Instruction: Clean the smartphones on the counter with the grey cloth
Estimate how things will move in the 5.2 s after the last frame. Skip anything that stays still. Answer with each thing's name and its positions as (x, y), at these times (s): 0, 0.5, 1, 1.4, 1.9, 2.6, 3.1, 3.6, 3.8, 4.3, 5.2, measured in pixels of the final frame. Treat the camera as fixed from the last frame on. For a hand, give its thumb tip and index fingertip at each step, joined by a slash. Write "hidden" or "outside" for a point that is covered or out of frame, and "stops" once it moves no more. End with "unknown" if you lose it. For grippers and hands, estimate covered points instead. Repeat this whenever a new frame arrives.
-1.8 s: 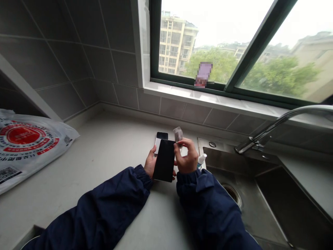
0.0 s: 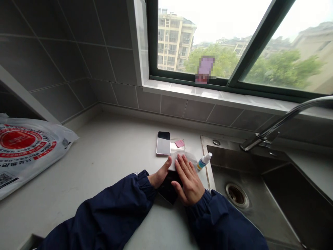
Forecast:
white smartphone with oval camera: (172, 182) (174, 181) (174, 177) (173, 181) (172, 179) (174, 178) (174, 174) stops
left hand: (171, 155)/(187, 158) (176, 157)/(193, 162) (171, 152)/(187, 159) (176, 157)/(190, 164) (174, 155)/(188, 160) stops
right hand: (174, 181)/(176, 161) (179, 174)/(184, 156) (174, 182)/(173, 164) (179, 174)/(182, 158) (177, 178)/(176, 161) stops

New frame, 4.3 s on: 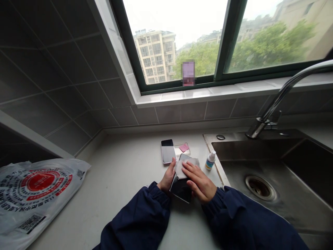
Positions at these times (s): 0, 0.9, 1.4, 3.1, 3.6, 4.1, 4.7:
white smartphone with oval camera: (184, 179) (184, 179) (184, 178) hidden (182, 189) (183, 180) (182, 185)
grey cloth: (187, 167) (186, 168) (186, 169) (178, 187) (188, 170) (183, 178) (187, 170)
right hand: (189, 182)/(182, 168) (189, 182)/(182, 168) (189, 183)/(182, 169) (180, 214)/(171, 194) (186, 190)/(181, 170) (184, 200)/(174, 185) (184, 192)/(180, 170)

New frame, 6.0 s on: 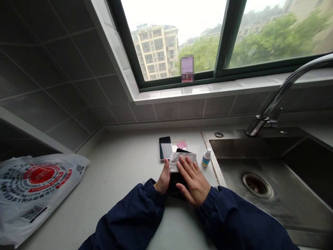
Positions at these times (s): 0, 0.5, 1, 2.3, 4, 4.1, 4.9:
white smartphone with oval camera: (179, 176) (180, 181) (180, 184) (172, 165) (178, 186) (178, 184) (175, 172)
grey cloth: (182, 162) (188, 156) (185, 162) (173, 175) (182, 167) (183, 168) (173, 178)
left hand: (167, 158)/(186, 157) (171, 161)/(192, 162) (171, 161)/(189, 160) (157, 153)/(180, 155) (173, 162)/(190, 164) (171, 160)/(189, 162) unknown
right hand: (179, 183)/(178, 163) (185, 175)/(186, 156) (181, 182)/(179, 161) (178, 191)/(169, 183) (184, 180)/(177, 165) (180, 185)/(174, 169) (176, 196)/(168, 186)

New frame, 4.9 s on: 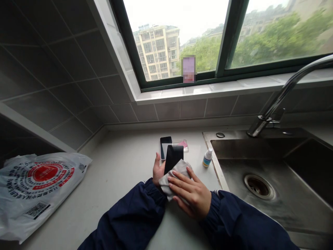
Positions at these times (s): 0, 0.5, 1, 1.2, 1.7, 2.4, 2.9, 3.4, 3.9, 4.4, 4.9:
white smartphone with oval camera: (176, 172) (173, 166) (178, 174) (178, 173) (176, 166) (174, 158) (177, 158) (171, 160) (169, 159) (174, 165) (181, 173)
grey cloth: (174, 178) (177, 170) (184, 161) (181, 163) (179, 172) (190, 179) (185, 188) (181, 199) (200, 159) (174, 174) (182, 160)
right hand: (177, 195)/(169, 185) (181, 185)/(174, 172) (184, 178)/(182, 160) (182, 181)/(179, 163) (181, 187)/(174, 172) (191, 177)/(185, 165) (187, 170)/(185, 164) (179, 182)/(175, 178) (201, 155)/(198, 150) (179, 191)/(172, 175) (179, 181)/(179, 161)

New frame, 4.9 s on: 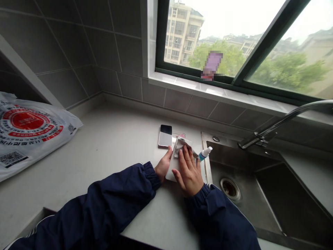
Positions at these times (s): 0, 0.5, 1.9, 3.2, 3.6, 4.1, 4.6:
white smartphone with oval camera: (177, 161) (178, 164) (171, 154) (176, 170) (177, 168) (174, 156) (174, 155)
grey cloth: (183, 150) (185, 147) (172, 159) (186, 147) (188, 148) (184, 145) (178, 152)
left hand: (172, 147)/(189, 149) (171, 146)/(187, 145) (158, 139)/(181, 143) (175, 151)/(189, 150) (174, 150)/(189, 154) (167, 141)/(183, 144) (168, 140)/(183, 143)
right hand: (175, 168)/(181, 150) (175, 161)/(181, 144) (166, 179)/(162, 171) (185, 160)/(190, 144) (186, 159)/(190, 144) (181, 163)/(186, 147) (179, 165)/(176, 154)

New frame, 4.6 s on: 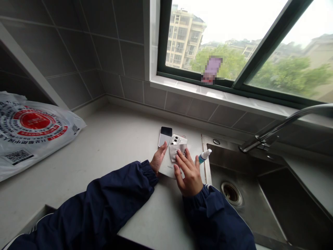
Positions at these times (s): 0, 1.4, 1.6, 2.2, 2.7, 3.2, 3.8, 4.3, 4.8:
grey cloth: (177, 153) (174, 161) (173, 160) (175, 162) (173, 164) (173, 163) (174, 164) (173, 166) (177, 164)
left hand: (167, 142)/(182, 145) (165, 142)/(179, 144) (163, 141)/(178, 143) (160, 139)/(178, 142) (165, 142)/(185, 149) (161, 140)/(181, 144) (163, 140)/(181, 144) stops
right hand: (178, 166)/(175, 155) (166, 176)/(165, 159) (166, 175)/(165, 160) (170, 173)/(165, 170) (167, 176)/(163, 172) (171, 175)/(168, 170) (170, 174)/(168, 169) stops

